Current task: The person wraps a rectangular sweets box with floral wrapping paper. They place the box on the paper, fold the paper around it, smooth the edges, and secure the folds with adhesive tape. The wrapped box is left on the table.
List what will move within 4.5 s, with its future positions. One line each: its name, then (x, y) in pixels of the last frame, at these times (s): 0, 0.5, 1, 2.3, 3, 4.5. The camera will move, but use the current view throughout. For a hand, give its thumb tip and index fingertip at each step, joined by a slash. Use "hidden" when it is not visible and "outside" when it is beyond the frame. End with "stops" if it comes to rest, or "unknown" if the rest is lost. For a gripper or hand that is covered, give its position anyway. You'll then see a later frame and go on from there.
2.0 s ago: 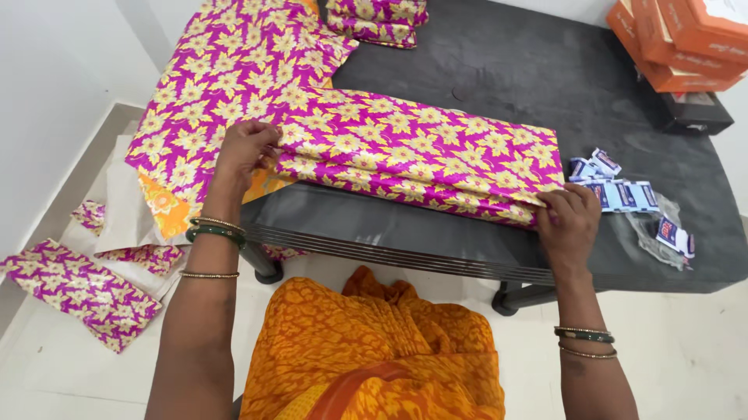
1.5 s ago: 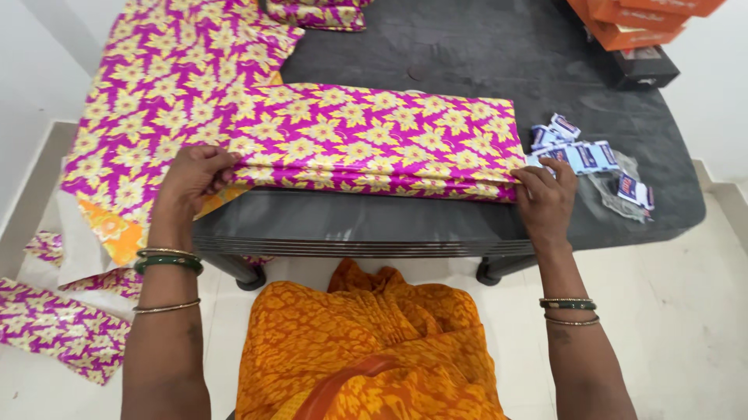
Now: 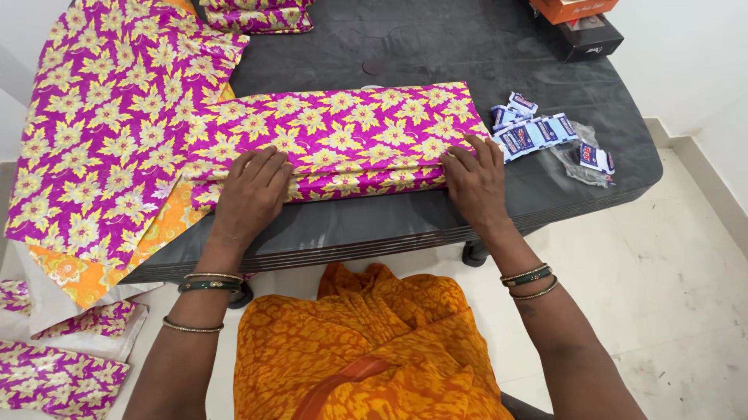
folded magenta floral wrapping paper: (339, 140) (338, 142) (339, 141) (335, 146) (347, 144) (355, 139)
left hand: (287, 181)/(288, 166) (294, 175)/(301, 158) (297, 176)/(302, 163) (302, 200)/(303, 183) (323, 194)/(322, 169) (335, 149)/(336, 144)
right hand: (446, 165)/(444, 156) (421, 165)/(418, 155) (427, 167)/(416, 155) (426, 183)/(416, 169) (405, 183)/(404, 166) (372, 157)/(378, 142)

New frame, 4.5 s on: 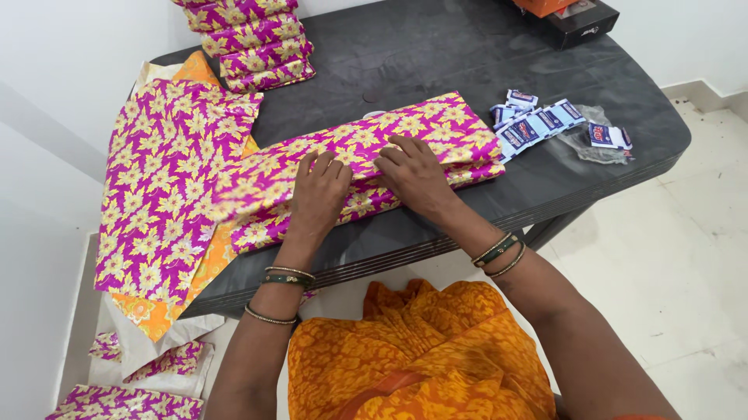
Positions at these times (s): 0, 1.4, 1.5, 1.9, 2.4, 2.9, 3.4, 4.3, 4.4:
folded magenta floral wrapping paper: (360, 167) (356, 172) (356, 171) (357, 170) (355, 173) (357, 176) (353, 179) (320, 176) (323, 175)
left hand: (344, 179)/(344, 174) (335, 198)/(334, 191) (336, 199)/(336, 186) (307, 207)/(308, 193) (313, 222)/(313, 206) (318, 231)/(316, 216) (311, 242)/(313, 228) (301, 225)/(300, 210) (299, 224)/(298, 209)
right hand: (379, 181)/(382, 166) (399, 176)/(399, 172) (401, 178)/(399, 172) (437, 168)/(431, 157) (446, 170)/(438, 161) (460, 177)/(450, 165) (467, 189)/(460, 178) (449, 192)/(455, 183) (440, 152)/(448, 135)

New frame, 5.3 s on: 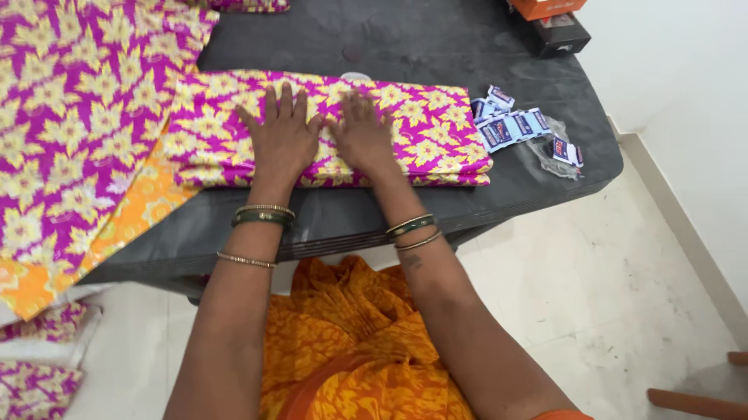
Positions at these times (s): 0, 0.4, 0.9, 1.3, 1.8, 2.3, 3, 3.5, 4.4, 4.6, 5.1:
left hand: (318, 119)/(299, 92) (305, 114)/(267, 85) (306, 118)/(279, 89) (307, 120)/(271, 91) (306, 113)/(273, 86) (313, 116)/(274, 83) (354, 102)/(326, 76) (282, 107)/(250, 89) (306, 101)/(279, 77) (276, 94)/(236, 68) (329, 117)/(299, 89)
right hand: (332, 123)/(349, 93) (406, 122)/(431, 97) (286, 98)/(301, 69) (410, 85)/(439, 64) (308, 115)/(330, 87) (410, 126)/(435, 102) (407, 129)/(429, 105) (405, 126)/(425, 101) (418, 106)/(438, 85) (427, 101)/(455, 86) (380, 124)/(404, 95)

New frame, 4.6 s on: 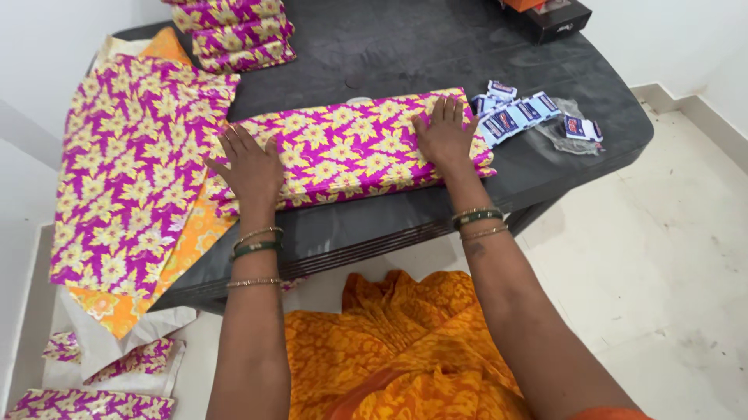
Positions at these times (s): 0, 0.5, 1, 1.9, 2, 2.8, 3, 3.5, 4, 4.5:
folded magenta floral wrapping paper: (351, 150) (351, 150) (351, 150) (351, 150) (351, 150) (348, 149) (347, 152) (344, 146) (340, 150) (347, 171)
left hand: (272, 136)/(237, 121) (322, 147)/(293, 127) (306, 124)/(274, 97) (320, 158)/(300, 124) (348, 178)/(336, 137) (346, 194)/(351, 172) (345, 197)/(351, 174) (321, 187)/(321, 173) (320, 197)/(318, 176) (319, 216)/(315, 190)
right hand: (411, 114)/(438, 95) (370, 144)/(390, 114) (381, 108)/(404, 81) (410, 146)/(420, 113) (396, 172)/(397, 138) (393, 191)/(387, 168) (385, 199)/(386, 171) (362, 220)/(363, 191) (367, 222)/(380, 186) (401, 155)/(410, 137)

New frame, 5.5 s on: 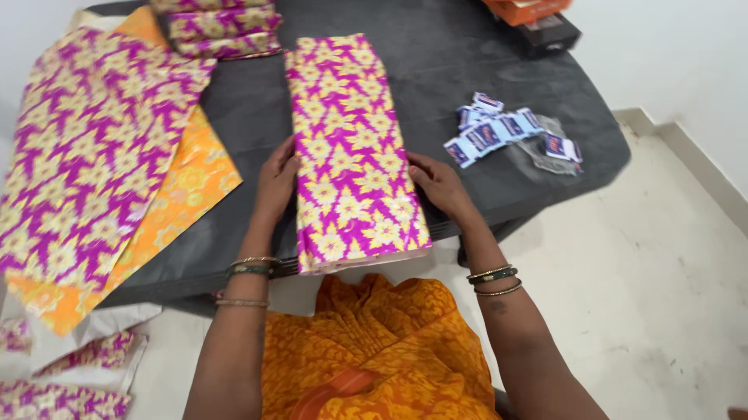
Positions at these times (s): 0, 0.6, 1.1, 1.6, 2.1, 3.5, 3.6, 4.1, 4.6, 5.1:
strip of blue and white sachets: (494, 134) (494, 134) (491, 143) (473, 132) (386, 65) (373, 124) (373, 124) (377, 144) (435, 97) (566, 98)
left hand: (298, 159)/(296, 139) (297, 162)/(297, 146) (298, 162)/(296, 146) (307, 164)/(293, 153) (346, 183)/(320, 153) (385, 199)/(349, 161) (384, 199)/(349, 160) (372, 207)/(336, 176) (334, 208)/(317, 191) (316, 210)/(300, 191)
right hand: (411, 169)/(408, 157) (514, 181)/(520, 169) (485, 160)/(478, 145) (470, 127)/(473, 119) (389, 48)/(391, 49) (320, 120)/(301, 108) (320, 121)/(301, 109) (335, 161)/(308, 153) (469, 67)/(467, 55) (627, 12)/(625, 8)

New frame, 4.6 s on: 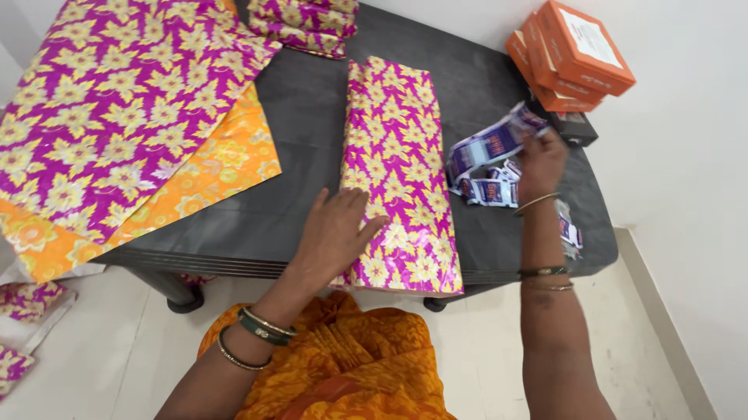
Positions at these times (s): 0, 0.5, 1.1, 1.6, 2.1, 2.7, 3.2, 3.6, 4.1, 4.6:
strip of blue and white sachets: (487, 147) (580, 184) (513, 188) stops
left hand: (383, 220)/(365, 198) (363, 216)/(348, 192) (345, 129)/(343, 113) (352, 96)/(361, 99) (341, 159)/(351, 162) (346, 125)/(338, 121) (370, 66)/(354, 61) (374, 79)/(357, 69) (365, 74)/(358, 76) (361, 79)/(357, 80)
right hand: (523, 132)/(525, 121) (649, 132)/(648, 128) (441, 189)/(451, 163) (405, 201)/(406, 174) (401, 204)/(403, 177) (373, 204)/(386, 173) (335, 268)/(347, 225) (354, 270)/(360, 246) (370, 262)/(367, 246) (375, 134)/(389, 99)

